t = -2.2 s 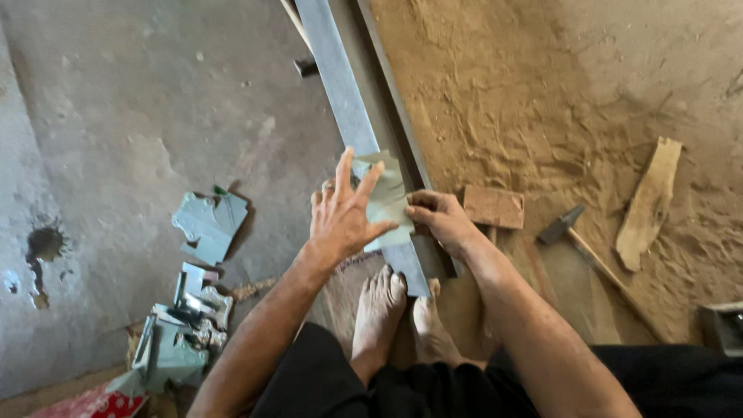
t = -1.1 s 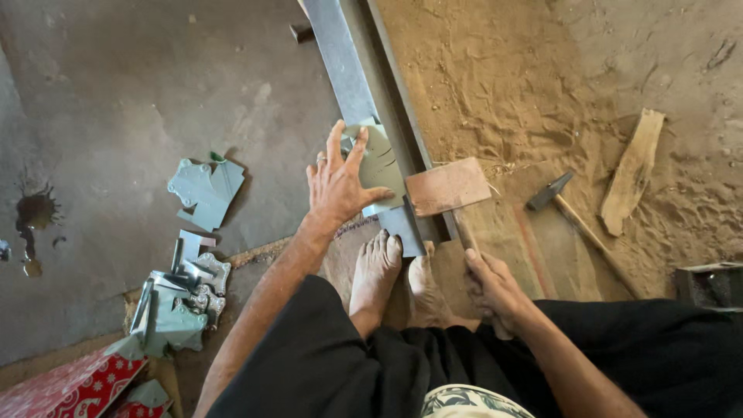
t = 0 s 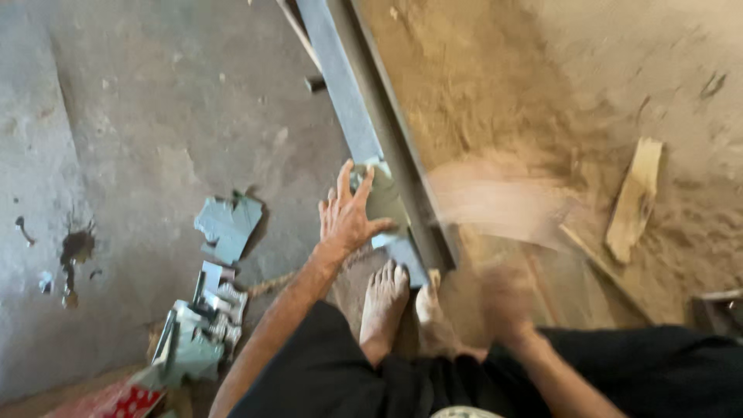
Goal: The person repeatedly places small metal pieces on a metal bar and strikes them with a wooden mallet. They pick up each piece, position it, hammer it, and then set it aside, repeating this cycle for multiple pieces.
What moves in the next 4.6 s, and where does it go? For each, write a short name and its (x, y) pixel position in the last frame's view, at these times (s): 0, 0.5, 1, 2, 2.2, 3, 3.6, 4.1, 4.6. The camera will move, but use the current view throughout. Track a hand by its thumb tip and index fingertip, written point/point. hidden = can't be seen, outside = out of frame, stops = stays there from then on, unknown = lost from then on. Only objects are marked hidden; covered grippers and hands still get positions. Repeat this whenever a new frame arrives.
wooden mallet: (499, 203) (474, 154) (471, 125) (558, 129) (470, 126) (590, 135) (478, 182) (637, 144) (429, 166)
right hand: (480, 267)/(484, 278) (493, 230)/(492, 240) (474, 211)/(476, 217) (489, 205)/(487, 210) (480, 214)/(490, 224) (518, 234)/(502, 253) (479, 256)/(476, 271) (512, 208)/(495, 215) (447, 228)/(454, 234)

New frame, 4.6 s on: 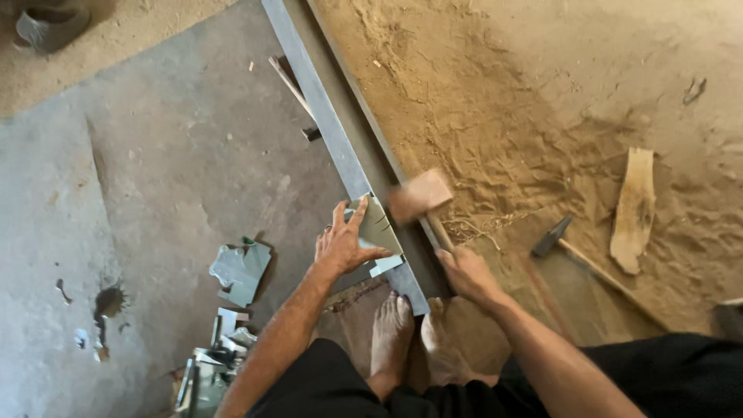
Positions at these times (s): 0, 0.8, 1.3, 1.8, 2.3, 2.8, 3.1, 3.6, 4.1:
wooden mallet: (420, 197) (430, 226) (454, 189) (425, 151) (488, 144) (452, 177) (442, 216) (432, 162) (527, 105)
right hand: (444, 254)/(453, 260) (464, 286)/(470, 284) (483, 263)/(489, 270) (449, 227)/(450, 227) (480, 226)/(482, 235) (488, 263)/(494, 263) (465, 283)/(466, 282) (464, 237)/(466, 245) (500, 225)/(492, 237)

